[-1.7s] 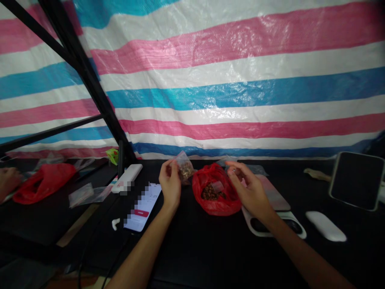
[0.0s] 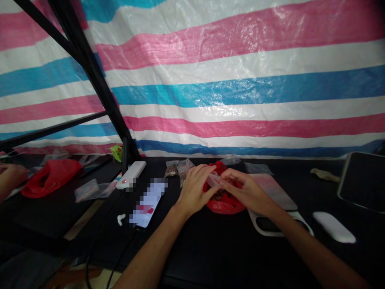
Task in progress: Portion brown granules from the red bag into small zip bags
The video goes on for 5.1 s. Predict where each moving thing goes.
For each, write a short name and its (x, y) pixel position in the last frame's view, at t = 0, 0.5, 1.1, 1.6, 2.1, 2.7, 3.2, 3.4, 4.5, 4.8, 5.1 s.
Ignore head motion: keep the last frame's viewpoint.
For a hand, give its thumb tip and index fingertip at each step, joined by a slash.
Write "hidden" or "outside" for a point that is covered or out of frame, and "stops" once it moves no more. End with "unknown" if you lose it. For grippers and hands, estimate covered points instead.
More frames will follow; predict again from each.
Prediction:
small clear zip bag: (214, 181) (199, 171) (203, 174) (198, 173) (212, 179) (213, 184) (208, 181) (203, 179) (195, 176) stops
small clear scoop cup: (223, 185) (224, 185) (222, 185) (223, 183) (225, 177) (220, 180) (227, 172) (224, 183) stops
left hand: (219, 187)/(217, 166) (199, 177)/(198, 175) (212, 186)/(207, 171) (207, 178)/(205, 174) (214, 186)/(213, 172) (226, 191)/(220, 178) (214, 180)/(210, 177) (209, 177)/(204, 179) (208, 179)/(204, 172) (209, 180)/(205, 175) (209, 182)/(206, 178)
right hand: (220, 181)/(219, 183) (225, 187)/(218, 182) (224, 189)/(217, 184) (224, 187)/(217, 181) (225, 182)/(221, 172) (222, 184)/(216, 173) (229, 176)/(223, 168) (230, 184)/(220, 181) (233, 191)/(218, 182) (231, 190)/(219, 181) (229, 191)/(218, 183)

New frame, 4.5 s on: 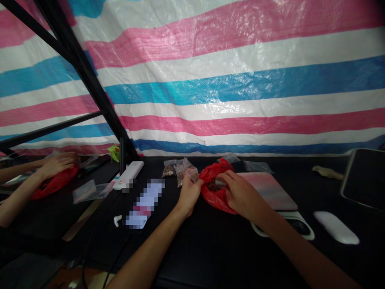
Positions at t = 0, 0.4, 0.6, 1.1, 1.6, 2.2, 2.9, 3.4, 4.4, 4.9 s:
small clear zip bag: (192, 176) (192, 176) (194, 177) (194, 175) (193, 176) (206, 184) (207, 188) (198, 179) (199, 180) (196, 178)
left hand: (205, 179)/(202, 172) (206, 180)/(202, 174) (206, 182)/(203, 178) (207, 182)/(204, 179) (206, 179)/(202, 174) (210, 187)/(211, 178) (216, 190)/(215, 185) (209, 180)/(201, 178) (216, 185)/(206, 179) (204, 183)/(201, 178)
right hand: (231, 190)/(216, 181) (228, 190)/(217, 180) (227, 191)/(216, 182) (227, 189)/(217, 180) (228, 190)/(219, 182) (219, 185)/(209, 178) (215, 188)/(209, 181) (230, 182)/(220, 180) (231, 176)/(217, 169) (233, 188)/(220, 185)

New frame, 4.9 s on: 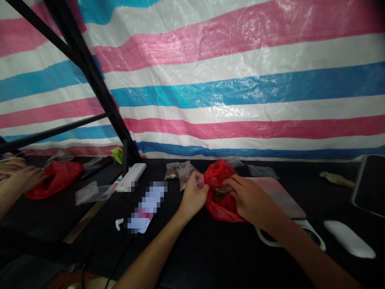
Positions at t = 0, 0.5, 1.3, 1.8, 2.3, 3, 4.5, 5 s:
small clear zip bag: (199, 181) (198, 181) (201, 181) (208, 187) (208, 188) (198, 182) (198, 182) (202, 184)
small clear scoop cup: (226, 189) (223, 189) (227, 182) (218, 185) (215, 187) (227, 198) (222, 192) (223, 189)
left hand: (207, 187)/(204, 182) (209, 185)/(207, 181) (211, 180)/(207, 180) (215, 189)/(214, 186) (218, 192)/(215, 188) (211, 191)/(203, 180) (210, 188)/(203, 180) (214, 193)/(209, 183)
right hand: (238, 193)/(224, 189) (239, 199)/(219, 182) (233, 190)/(221, 177) (225, 189)/(211, 178) (223, 192)/(208, 183) (241, 203)/(225, 200) (233, 198)/(217, 190) (232, 196)/(220, 186)

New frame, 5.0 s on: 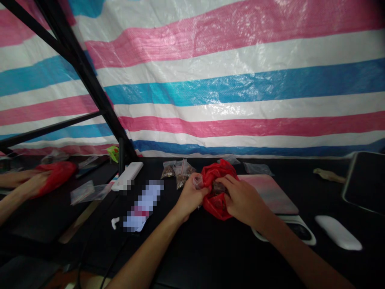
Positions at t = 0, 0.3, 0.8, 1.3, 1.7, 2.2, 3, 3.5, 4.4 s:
small clear scoop cup: (219, 187) (224, 185) (224, 186) (221, 186) (220, 181) (213, 184) (226, 170) (222, 182) (221, 186)
left hand: (210, 191)/(205, 181) (210, 190)/(206, 179) (210, 190)/(205, 177) (213, 192)/(208, 178) (208, 181)/(204, 173) (213, 188)/(211, 171) (205, 177)/(200, 178) (207, 193)/(203, 181) (200, 189)/(199, 181)
right hand: (227, 193)/(216, 184) (230, 190)/(223, 182) (233, 190)/(224, 185) (227, 191)/(219, 185) (227, 186)/(221, 178) (219, 187)/(207, 179) (229, 173)/(223, 165) (226, 183)/(222, 177) (225, 185)/(220, 183)

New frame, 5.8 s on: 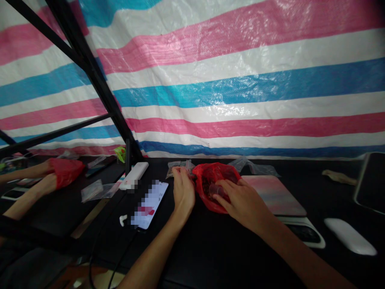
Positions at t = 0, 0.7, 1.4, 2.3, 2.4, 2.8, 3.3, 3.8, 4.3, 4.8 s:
small clear zip bag: hidden (190, 176) (196, 192) (188, 173) (186, 173) (191, 179) (214, 195) (209, 186) (203, 181) (198, 179)
small clear scoop cup: (216, 190) (214, 188) (219, 190) (220, 190) (221, 188) (222, 185) (223, 181) (215, 182) (221, 174) (219, 185)
left hand: (184, 169)/(188, 172) (200, 179)/(202, 172) (208, 181)/(207, 179) (200, 175)/(192, 168) (198, 174)/(189, 167) (206, 183)/(194, 171) (219, 194)/(216, 191) (216, 188)/(214, 185) (213, 179)/(210, 179) (207, 175)/(205, 179)
right hand: (216, 194)/(217, 189) (223, 192)/(220, 184) (225, 195)/(223, 190) (223, 194)/(224, 188) (223, 193)/(224, 187) (225, 191)/(226, 184) (225, 187)/(227, 180) (223, 187)/(214, 176) (225, 181)/(221, 170) (230, 189)/(220, 182)

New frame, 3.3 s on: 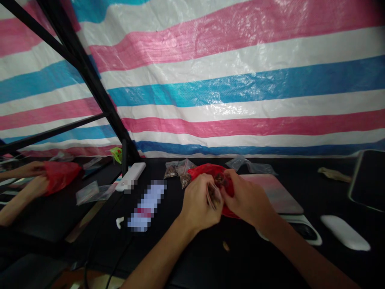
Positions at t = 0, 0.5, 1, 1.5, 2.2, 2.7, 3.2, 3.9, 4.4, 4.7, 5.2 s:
small clear zip bag: (212, 195) (207, 186) (201, 180) (196, 178) (202, 182) (203, 182) (209, 180) (217, 177) (256, 184) stops
small clear scoop cup: (221, 180) (214, 181) (220, 173) (217, 184) (218, 188) stops
left hand: (217, 193)/(214, 191) (214, 187)/(212, 185) (211, 178)/(208, 179) (205, 174)/(203, 178) (212, 179)/(208, 179) (214, 184)/(207, 174) (220, 184)/(217, 172) (220, 188)/(212, 165) (207, 180)/(209, 170) (191, 172)/(193, 166) (184, 168)/(184, 163)
right hand: (224, 186)/(225, 179) (221, 187)/(212, 176) (223, 180)/(219, 170) (228, 188)/(218, 181) (220, 191)/(214, 187) (211, 182)/(206, 186) (208, 175)/(209, 162) (217, 169)/(218, 159) (257, 192)/(249, 178) (260, 190)/(252, 169) (257, 194)/(249, 171)

